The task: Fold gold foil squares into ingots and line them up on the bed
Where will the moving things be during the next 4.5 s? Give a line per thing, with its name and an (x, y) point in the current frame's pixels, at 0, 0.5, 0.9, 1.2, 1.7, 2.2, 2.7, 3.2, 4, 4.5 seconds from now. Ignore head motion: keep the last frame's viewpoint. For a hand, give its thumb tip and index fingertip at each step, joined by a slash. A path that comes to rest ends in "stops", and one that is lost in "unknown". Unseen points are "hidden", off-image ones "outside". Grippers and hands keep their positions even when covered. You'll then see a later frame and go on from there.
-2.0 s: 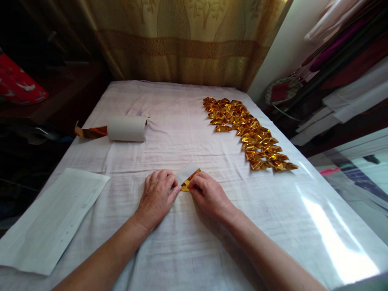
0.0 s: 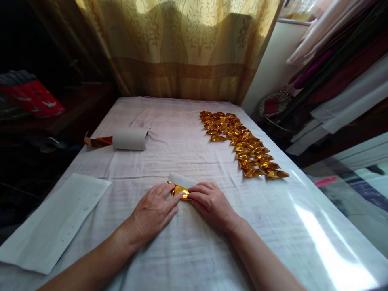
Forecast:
left hand: (174, 205)/(183, 195) (177, 209)/(183, 194) (177, 209)/(186, 195) (178, 210)/(184, 196) (179, 209)/(185, 196) (178, 209)/(186, 196) (172, 200)/(176, 191) (174, 197)/(175, 193) (173, 193)/(173, 194) (172, 192)/(175, 188)
right hand: (190, 199)/(185, 197) (189, 190)/(192, 193) (189, 189)/(193, 193) (188, 190)/(193, 192) (193, 187)/(190, 189) (193, 188)/(189, 188) (187, 200)/(184, 192) (186, 200)/(185, 195) (188, 190)/(190, 196) (189, 188)/(190, 189)

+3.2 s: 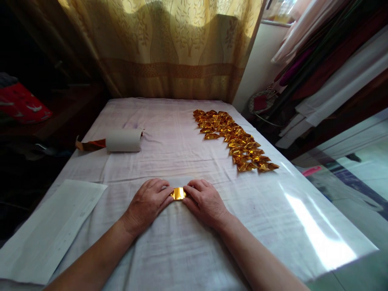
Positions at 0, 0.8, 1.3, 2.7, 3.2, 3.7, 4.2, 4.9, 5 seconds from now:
gold foil square: (178, 192) (178, 190) (179, 189) (180, 189) (185, 183) (188, 177) (185, 182) stops
left hand: (173, 195)/(173, 191) (171, 192)/(171, 194) (170, 191)/(173, 187) (164, 193)/(165, 198) (174, 185)/(177, 183) (182, 181)/(187, 174) (186, 190)/(184, 179) (189, 193)/(187, 181) (188, 194)/(186, 180)
right hand: (184, 198)/(183, 193) (185, 188)/(188, 194) (186, 186)/(187, 187) (188, 198)/(185, 182) (193, 184)/(189, 182) (193, 191)/(186, 188) (191, 191)/(187, 191) stops

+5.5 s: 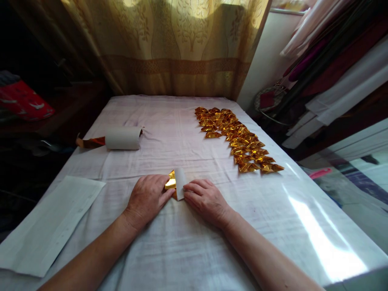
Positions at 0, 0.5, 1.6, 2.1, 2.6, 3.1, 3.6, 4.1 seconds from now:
left hand: (173, 190)/(170, 182) (176, 198)/(174, 197) (177, 196)/(173, 197) (176, 197)/(172, 198) (167, 193)/(170, 195) (165, 195)/(166, 196) (174, 200)/(168, 191) (179, 197)/(169, 191)
right hand: (186, 195)/(185, 198) (184, 195)/(183, 197) (179, 192)/(181, 190) (188, 181)/(182, 181) (196, 182)/(184, 174) (186, 190)/(183, 193) (181, 196)/(181, 194) (178, 190)/(185, 190)

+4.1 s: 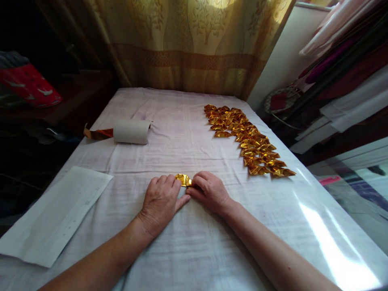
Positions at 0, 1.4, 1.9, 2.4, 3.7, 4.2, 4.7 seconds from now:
gold foil square: (183, 184) (181, 186) (181, 184) (180, 185) (180, 179) stops
left hand: (186, 195)/(177, 189) (180, 196)/(176, 190) (170, 192)/(172, 187) (173, 193)/(175, 192) (174, 190)/(177, 187) (172, 181)/(173, 180) (171, 178)/(171, 177)
right hand: (186, 189)/(192, 189) (189, 193)/(187, 187) (188, 191)/(190, 186) (188, 194)/(186, 188) (187, 184)/(188, 186) (190, 180)/(187, 183) (190, 178)/(186, 176)

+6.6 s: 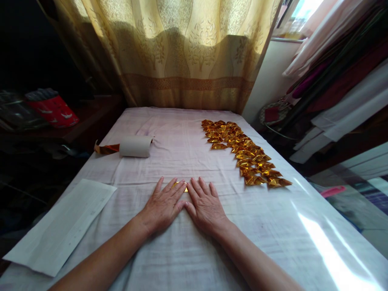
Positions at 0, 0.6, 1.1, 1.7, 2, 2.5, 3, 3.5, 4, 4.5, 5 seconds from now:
gold foil square: (186, 189) (181, 188) (182, 183) (185, 164) (183, 164) (183, 165) (182, 166) (185, 165) (215, 152) (221, 150) (220, 152)
left hand: (184, 202)/(188, 186) (173, 193)/(174, 188) (174, 182)/(172, 184) (175, 167)/(176, 165) (174, 166)/(175, 168) (174, 168)/(175, 170) (173, 168)/(175, 171) stops
right hand: (184, 202)/(186, 184) (189, 195)/(186, 186) (191, 184)/(186, 185) (193, 165)/(189, 163) (191, 165)/(188, 164) (191, 166)/(188, 165) (190, 167)/(186, 167) (194, 166)/(190, 165) (225, 152)/(224, 153) (232, 149)/(230, 150) (221, 154)/(220, 155)

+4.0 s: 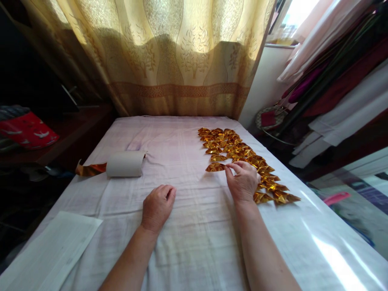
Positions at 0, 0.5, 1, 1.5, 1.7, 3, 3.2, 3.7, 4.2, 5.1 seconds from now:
gold foil square with grey back: (125, 163) (125, 163) (125, 163) (125, 163) (125, 163) (126, 163) (127, 164) (155, 173) (180, 191) (174, 191)
left hand: (173, 189)/(174, 194) (171, 189)/(173, 194) (172, 189)/(173, 194) (153, 177)/(152, 172) (134, 168)/(120, 159) (129, 166)/(128, 160) (128, 166)/(128, 160) (154, 173)/(157, 172) (174, 199)/(177, 192) (171, 197)/(172, 190)
right hand: (227, 166)/(226, 167) (233, 161)/(231, 162) (221, 168)/(220, 167) (212, 179)/(209, 180) (210, 181)/(206, 181) (210, 181)/(206, 181) (210, 181)/(206, 181) (210, 181)/(206, 181) (210, 181)/(206, 178) (182, 210)/(178, 209)

